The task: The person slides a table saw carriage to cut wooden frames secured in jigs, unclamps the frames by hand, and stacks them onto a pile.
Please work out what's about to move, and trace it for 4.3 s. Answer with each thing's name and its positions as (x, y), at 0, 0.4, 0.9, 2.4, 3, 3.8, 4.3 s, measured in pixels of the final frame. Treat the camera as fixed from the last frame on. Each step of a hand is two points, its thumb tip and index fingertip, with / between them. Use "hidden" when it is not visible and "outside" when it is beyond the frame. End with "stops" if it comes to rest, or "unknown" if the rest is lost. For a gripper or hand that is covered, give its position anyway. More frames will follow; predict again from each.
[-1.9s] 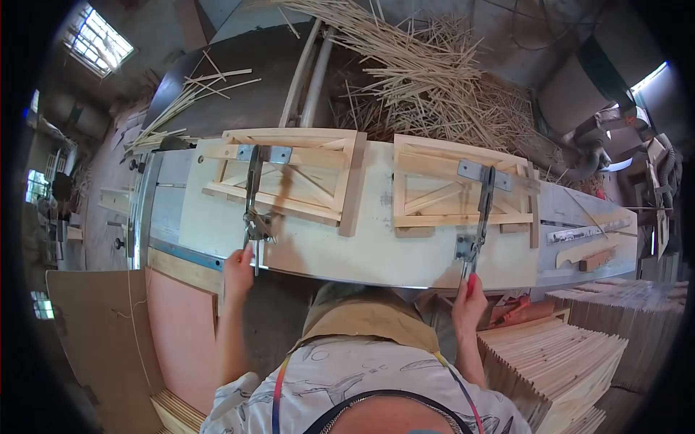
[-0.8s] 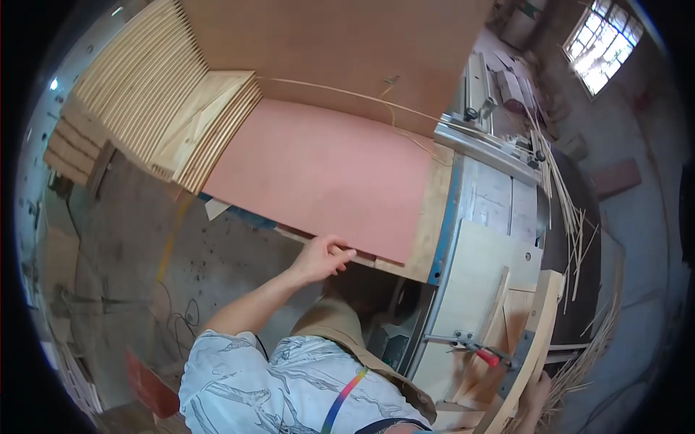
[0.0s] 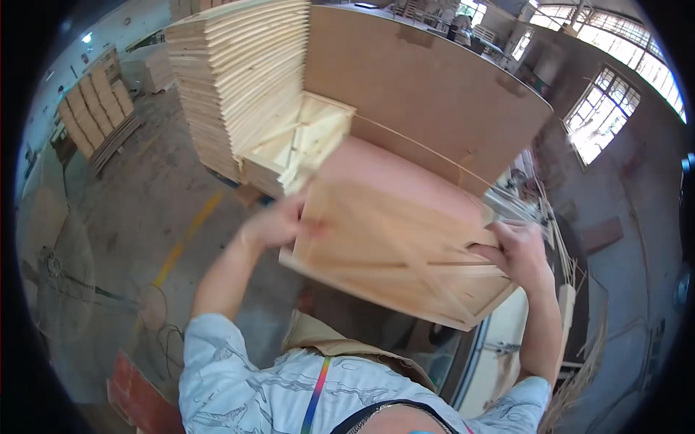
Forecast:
cross-braced wooden frame: (396, 252) (337, 205) (313, 197) hidden (301, 29) stops
cross-braced wooden frame: hidden hidden hidden (471, 312) (568, 205) (477, 195) (498, 213)
red-handled toggle clamp with wooden bar: (505, 347) (505, 347) (505, 347) (505, 347) (505, 347) (463, 167) (505, 173)
left hand: (333, 234)/(341, 203) (288, 239)/(291, 229) (279, 229)/(276, 254) (474, 284)/(478, 275) (531, 111)/(526, 115) (446, 139)/(448, 138) (467, 175)/(476, 165)
right hand: (485, 241)/(505, 230) (414, 184)/(432, 182) (363, 171)/(374, 172) (445, 392)/(457, 396) (594, 209)/(602, 215) (495, 212)/(500, 213) (578, 261)/(598, 275)

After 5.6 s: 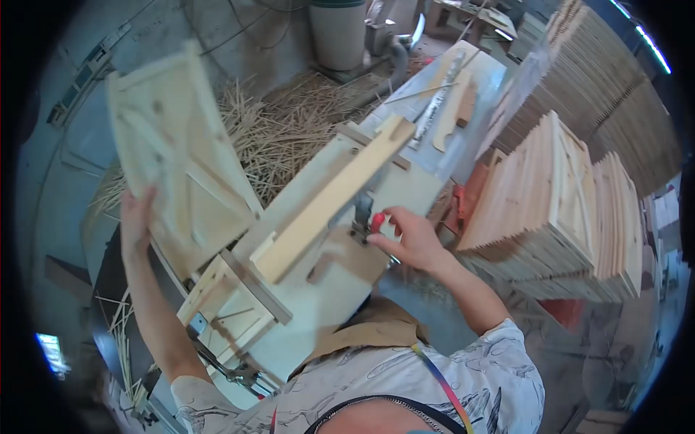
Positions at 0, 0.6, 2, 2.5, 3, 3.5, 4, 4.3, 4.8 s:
sliding saw carriage with jig board: (331, 244) (331, 244) (328, 297) (362, 291) (396, 240) (401, 209) (408, 206) (398, 211) (402, 203)
cross-braced wooden frame: (182, 163) (314, 210) (350, 222) stops
red-handled toggle clamp with wooden bar: (364, 212) (369, 218) (390, 235) stops
left hand: (162, 186)/(163, 173) (298, 184)/(291, 185) (309, 384)/(318, 385) (309, 386)/(321, 390) (330, 377)/(335, 374) (416, 244)/(416, 260) (411, 253)/(420, 268) (411, 252)/(424, 270) (408, 256)/(422, 274)
right hand: (384, 236)/(394, 220) (384, 230)/(395, 226) (432, 170)/(450, 176) (439, 162)/(458, 166) (433, 177)/(443, 173) (482, 119)/(476, 114) (502, 90)/(505, 97) stops

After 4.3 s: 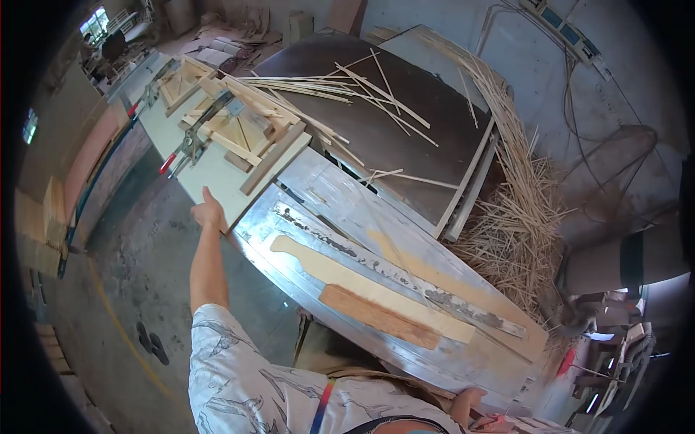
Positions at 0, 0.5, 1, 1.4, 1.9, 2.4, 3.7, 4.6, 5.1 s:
sliding saw carriage with jig board: (266, 190) (270, 189) (269, 186) (288, 198) (286, 195) (275, 185) (321, 238) (256, 205) (226, 173)
red-handled toggle clamp with wooden bar: (150, 90) (150, 90) (150, 90) (150, 90) (150, 90) (150, 90) (150, 90) (150, 90) (183, 101)
red-handled toggle clamp with wooden bar: (195, 132) (195, 132) (195, 132) (195, 132) (195, 132) (195, 132) (195, 132) (195, 132) (237, 169)
short thin wood offcuts: (400, 176) (400, 176) (400, 176) (385, 176) (568, 238) hidden hidden hidden hidden
long thin wood strip: (400, 258) (400, 258) (400, 258) (400, 258) (400, 258) (399, 231) hidden hidden hidden
left hand: (212, 186)/(204, 210) (213, 187)/(205, 212) (214, 183)/(207, 206) (223, 187)/(216, 210) (218, 186)/(213, 208) (215, 179)/(209, 203) (260, 252)/(248, 266) (161, 121)/(147, 117) (162, 116)/(155, 126)
right hand: (489, 389)/(483, 397) (488, 392)/(483, 401) (504, 330)/(508, 333) (387, 168)/(391, 164) (576, 242)/(584, 240) (425, 280)/(431, 277) (517, 411)/(510, 416) (261, 250)/(271, 251) (240, 225)/(236, 238)

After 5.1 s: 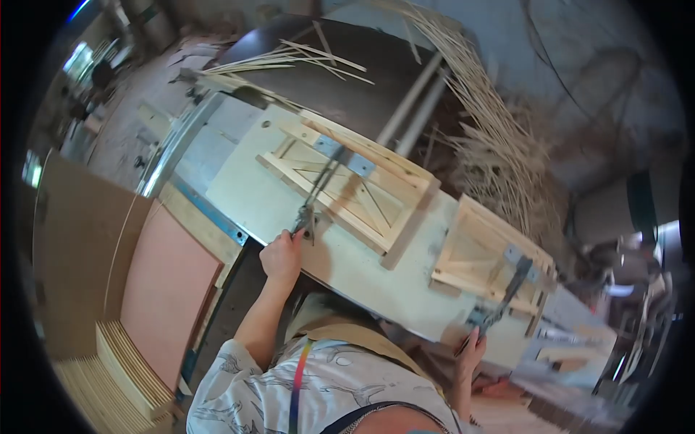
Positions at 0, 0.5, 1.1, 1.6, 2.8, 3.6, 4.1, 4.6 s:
sliding saw carriage with jig board: (418, 277) (528, 316) stops
cross-braced wooden frame: (347, 184) (347, 184) (347, 184) (365, 212) (151, 414) outside (203, 311) (203, 311)
red-handled toggle clamp with wooden bar: (315, 197) (317, 181) (362, 245) stops
red-handled toggle clamp with wooden bar: (500, 304) (492, 285) (600, 356) stops
left hand: (306, 231)/(293, 243) (296, 230)/(290, 236) (272, 232)/(281, 209) (206, 312)/(209, 299) outside outside outside outside
right hand: (482, 328)/(475, 335) (478, 334)/(482, 332) (532, 287)/(556, 276) (403, 196)/(416, 187) (110, 406)/(97, 400) (143, 427)/(142, 421) outside (522, 407)/(519, 403)

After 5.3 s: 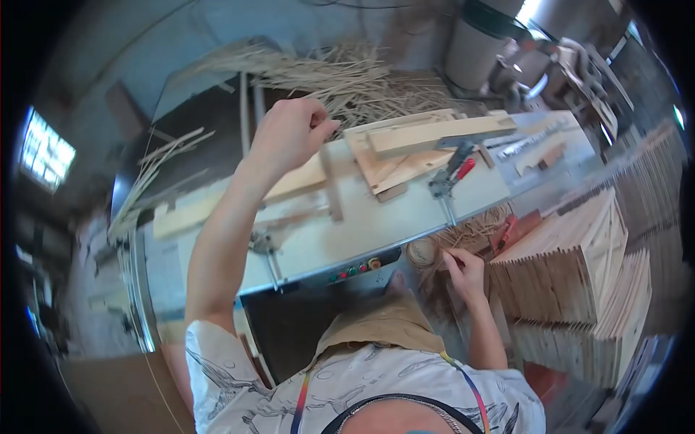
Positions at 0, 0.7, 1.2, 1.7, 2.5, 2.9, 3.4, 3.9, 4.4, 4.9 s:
cross-braced wooden frame: (407, 152) (408, 133) (297, 49) (285, 210) (289, 225) (278, 191) stops
cross-braced wooden frame: (606, 250) (606, 250) (606, 250) (606, 250) (606, 250) (606, 250) (629, 260) (406, 43) (414, 99) (426, 128)
red-handled toggle clamp with wooden bar: (258, 233) (258, 233) (258, 233) (250, 247) (268, 234) hidden hidden hidden hidden hidden
red-handled toggle clamp with wooden bar: (454, 168) (454, 168) (454, 168) (454, 168) (454, 168) (454, 168) (454, 168) (454, 168) (476, 151) (468, 143)
left hand: (335, 128)/(324, 121) (394, 111)/(378, 108) (229, 82)/(227, 86) (274, 257)/(254, 261) (299, 266)/(289, 284) (279, 161)/(261, 140) (410, 112)/(412, 88) (380, 7)/(392, 14) (414, 71)/(409, 71) (439, 100)/(429, 103)
right hand: (449, 257)/(449, 254) (526, 133)/(527, 128) (330, 12)/(331, 15) (257, 168)/(254, 162) (301, 154)/(298, 146) (444, 99)/(453, 85) (615, 274)/(628, 254) (486, 130)/(491, 107) (489, 127)/(501, 132) (503, 139)/(512, 142)

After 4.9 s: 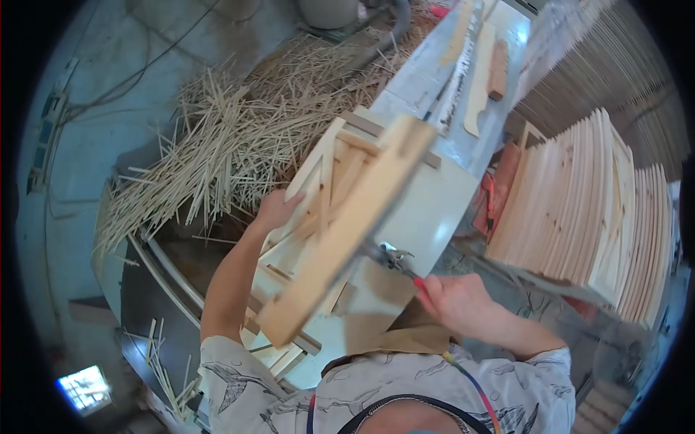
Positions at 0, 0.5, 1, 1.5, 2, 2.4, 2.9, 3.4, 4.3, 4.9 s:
sliding saw carriage with jig board: (375, 244) (375, 244) (346, 329) (357, 322) (338, 358) (305, 356) (278, 369) (265, 390) (257, 407) (267, 382)
cross-braced wooden frame: (320, 212) outside stops
red-handled toggle clamp with wooden bar: (380, 255) outside stops
left hand: (307, 195)/(298, 197) (271, 231)/(262, 221) (319, 432)/(334, 430) (299, 427)/(304, 429) outside outside (279, 430)/(291, 428) outside outside (275, 368)/(277, 368)
right hand: (425, 297)/(441, 291) (443, 252)/(452, 242) (399, 230)/(425, 221) (375, 278)/(415, 264) (317, 363)/(356, 347) (276, 387)/(299, 378) (327, 391)/(322, 382) (433, 278)/(446, 271) (428, 277)/(434, 264) (455, 192)/(463, 202)

